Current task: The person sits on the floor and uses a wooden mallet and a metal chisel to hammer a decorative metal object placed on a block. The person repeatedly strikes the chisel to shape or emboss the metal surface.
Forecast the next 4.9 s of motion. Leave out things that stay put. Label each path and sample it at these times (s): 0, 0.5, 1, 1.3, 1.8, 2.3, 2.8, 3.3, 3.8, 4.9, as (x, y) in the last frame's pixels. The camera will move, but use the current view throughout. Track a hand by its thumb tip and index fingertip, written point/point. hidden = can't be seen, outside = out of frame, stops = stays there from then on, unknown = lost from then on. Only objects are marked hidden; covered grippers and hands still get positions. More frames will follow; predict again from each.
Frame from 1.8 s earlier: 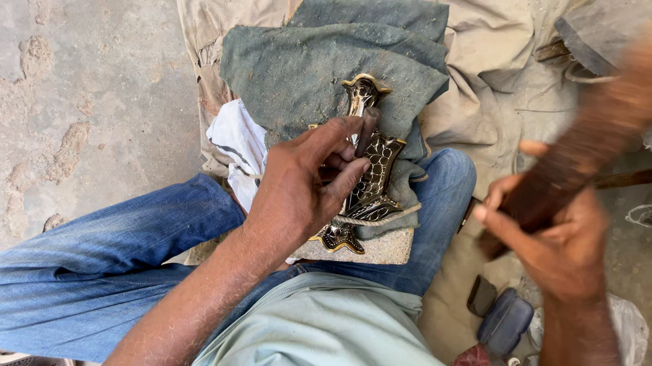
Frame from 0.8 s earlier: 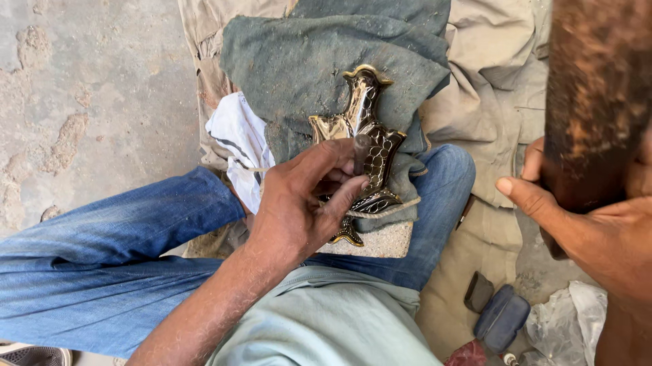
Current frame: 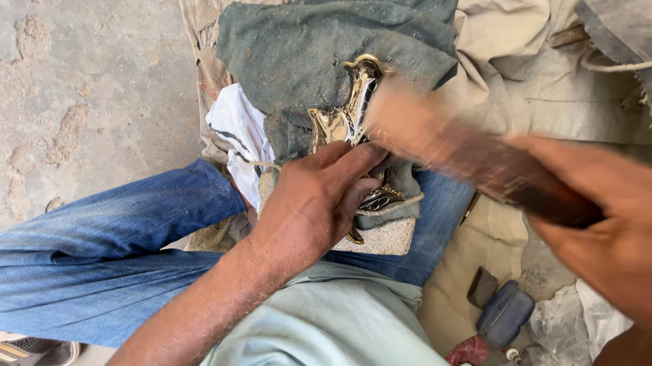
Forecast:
wooden mallet: (479, 158) (492, 225) (478, 260) (522, 250) (493, 198) (547, 193) (490, 196) (476, 160) (442, 136) (571, 133)
metal chisel: (380, 165) (422, 191) (419, 217) (422, 190) (413, 158) (417, 164) (407, 167) (375, 158) (343, 162) (396, 158)
left hand: (371, 186)/(384, 150) (367, 199)/(422, 176) (399, 198)/(426, 207) (392, 187)/(432, 185) (390, 181)/(417, 140) (392, 185)/(423, 150) (384, 185)/(414, 151) (368, 182)/(378, 142) (351, 186)/(337, 154) (385, 184)/(403, 140)
right hand: (515, 190)/(519, 148) (472, 249)/(495, 241) (446, 255)/(483, 241) (444, 241)/(474, 234) (472, 248)/(505, 205) (477, 242)/(503, 204) (493, 233)/(527, 192) (510, 197)/(530, 162) (507, 170)/(500, 111) (519, 215)/(543, 166)

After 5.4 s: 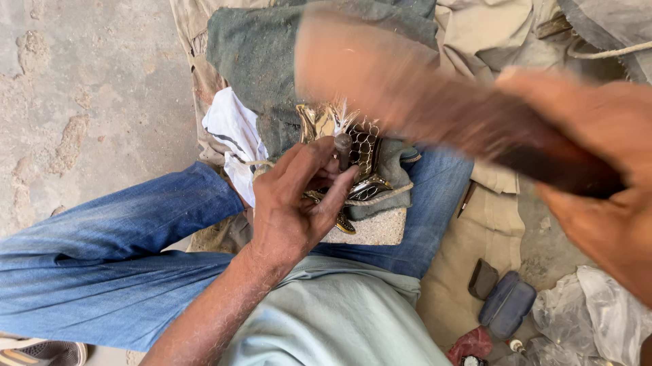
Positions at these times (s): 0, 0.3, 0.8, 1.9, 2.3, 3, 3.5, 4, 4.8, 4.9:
wooden mallet: (453, 110) (441, 100) (487, 143) (520, 73) (609, 89) hidden hidden hidden (421, 280) (421, 280)
metal chisel: (342, 153) (324, 157) (352, 143) (356, 142) (281, 194) hidden hidden (281, 228) (261, 141) (267, 139)
left hand: (351, 177)/(338, 145) (347, 171)/(324, 146) (361, 170)/(350, 129) (358, 171)/(347, 131) (318, 191)/(279, 168) (328, 245)/(297, 164) (327, 251)/(336, 176) (321, 225)/(318, 191) (269, 157)/(269, 144) (276, 152)/(275, 135)
right hand: (513, 171)/(491, 100) (509, 161)/(489, 94) (529, 189)/(541, 139) (495, 132)/(512, 77) (526, 159)/(558, 112) (373, 259)/(379, 225) (363, 271)/(362, 232) (400, 250)/(401, 229) (390, 245)/(402, 202) (390, 244)/(401, 199)

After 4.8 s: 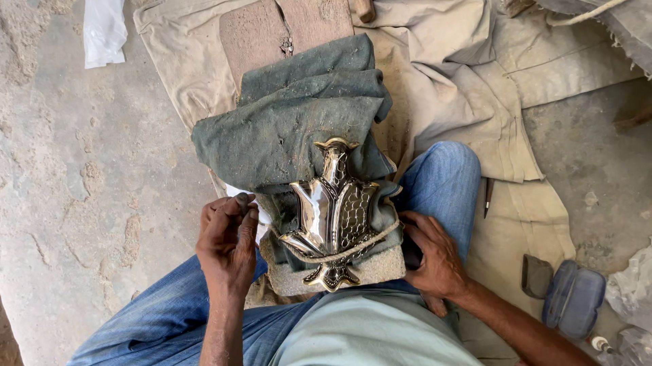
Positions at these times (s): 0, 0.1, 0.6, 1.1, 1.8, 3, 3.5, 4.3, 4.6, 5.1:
wooden mallet: (433, 298) (433, 298) (442, 252) (473, 224) (483, 216) outside (438, 95) (431, 105) (456, 17) (441, 92)
metal chisel: (242, 201) (243, 203) (238, 214) (256, 215) (260, 220) (311, 131) (317, 140) (320, 148) (315, 145) (319, 149)
black and gold metal vase: (334, 216) (334, 216) (329, 205) (337, 201) stops
left hand: (253, 214)/(250, 202) (255, 211)/(250, 197) (254, 219)/(247, 207) (275, 228)/(266, 210) (278, 225)/(272, 219) (315, 155)/(302, 112) (321, 161)/(312, 118) (325, 167)/(314, 127) stops
right hand: (396, 265)/(398, 221) (395, 265)/(397, 217) (435, 264)/(435, 215) (445, 255)/(449, 241) (463, 246)/(458, 239) (528, 93)/(503, 53) (522, 125)/(471, 76) (513, 114)/(471, 75) (546, 113)/(478, 63) (530, 105)/(494, 62)

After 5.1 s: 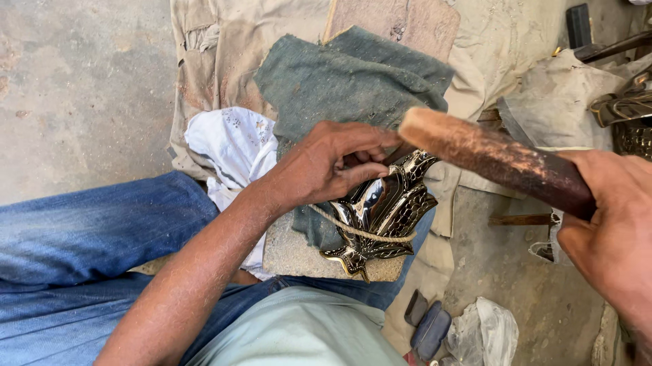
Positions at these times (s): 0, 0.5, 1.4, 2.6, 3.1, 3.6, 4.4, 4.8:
wooden mallet: (497, 160) (537, 132) (498, 155) (519, 129) (468, 156) (593, 154) (453, 222) (495, 205)
metal chisel: (397, 153) (396, 144) (390, 153) (380, 157) (371, 158) (368, 156) (441, 138) (453, 148)
left hand: (388, 173)/(404, 132) (385, 172)/(401, 130) (377, 179)/(396, 135) (372, 182)/(387, 138) (364, 180)/(375, 141) (360, 179)/(370, 138) (424, 162)/(447, 134) (436, 169)/(448, 145)
right hand: (557, 200)/(560, 165) (550, 197)/(554, 171) (552, 197)/(532, 154) (542, 201)/(537, 161) (546, 191)/(528, 155) (531, 170)/(553, 139) (421, 247)/(436, 229) (442, 229)/(456, 217)

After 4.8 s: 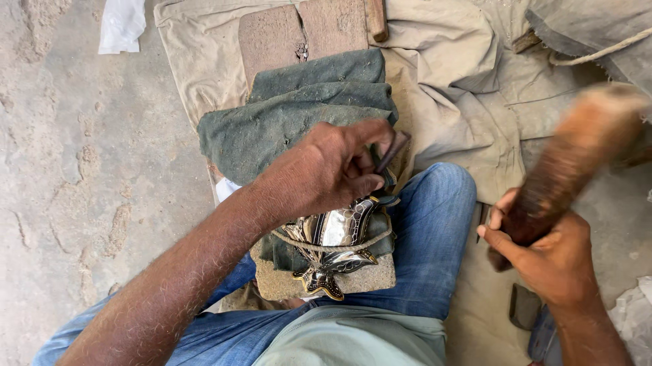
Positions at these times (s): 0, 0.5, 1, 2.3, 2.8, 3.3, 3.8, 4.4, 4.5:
wooden mallet: (560, 173) (492, 176) (561, 210) (554, 193) (540, 153) (556, 202) (551, 178) (471, 138) (495, 106)
metal chisel: (391, 153) (392, 171) (396, 177) (398, 174) (391, 174) (393, 172) (354, 156) stops
left hand: (378, 184)/(384, 151) (376, 195)/(394, 160) (383, 197)/(399, 164) (382, 193)/(401, 161) (378, 191)/(400, 157) (375, 191)/(398, 158) (352, 181)/(359, 149) (350, 186)/(355, 146) (348, 186)/(355, 149)
right hand: (488, 228)/(500, 209) (499, 220)/(506, 190) (513, 212)/(553, 186) (498, 207)/(513, 179) (482, 213)/(485, 192) (511, 192)/(540, 169) (516, 205)/(539, 169) (540, 190)/(524, 146) (523, 177)/(518, 129)

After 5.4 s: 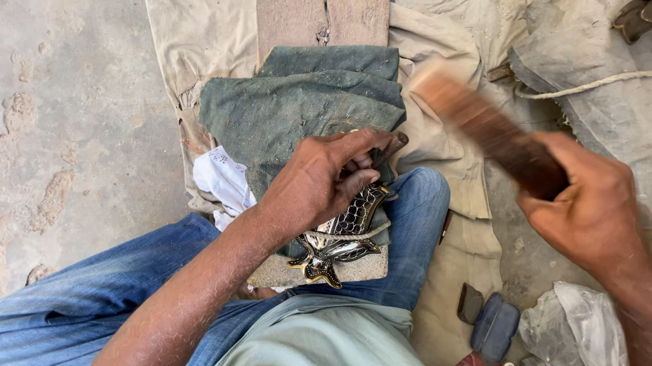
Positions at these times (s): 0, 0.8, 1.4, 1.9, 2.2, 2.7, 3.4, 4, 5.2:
wooden mallet: (489, 132) (512, 120) (497, 130) (520, 129) (491, 137) (576, 128) (519, 227) (449, 266) (446, 258)
metal chisel: (389, 149) (384, 155) (376, 152) (373, 163) (370, 160) (370, 167) (412, 210) (421, 225) (422, 221)
left hand: (374, 177)/(389, 138) (367, 180)/(383, 138) (366, 183)/(376, 139) (363, 186)/(371, 146) (363, 189)/(368, 148) (363, 192)/(369, 154) (396, 225)/(421, 197) (408, 233)/(437, 221) (407, 228)/(437, 216)
right hand: (530, 192)/(525, 153) (515, 188)/(515, 150) (519, 188)/(514, 150) (524, 195)/(508, 160) (516, 190)/(507, 156) (516, 184)/(521, 160) (443, 281)/(460, 257) (442, 288)/(459, 282) (440, 280)/(454, 275)

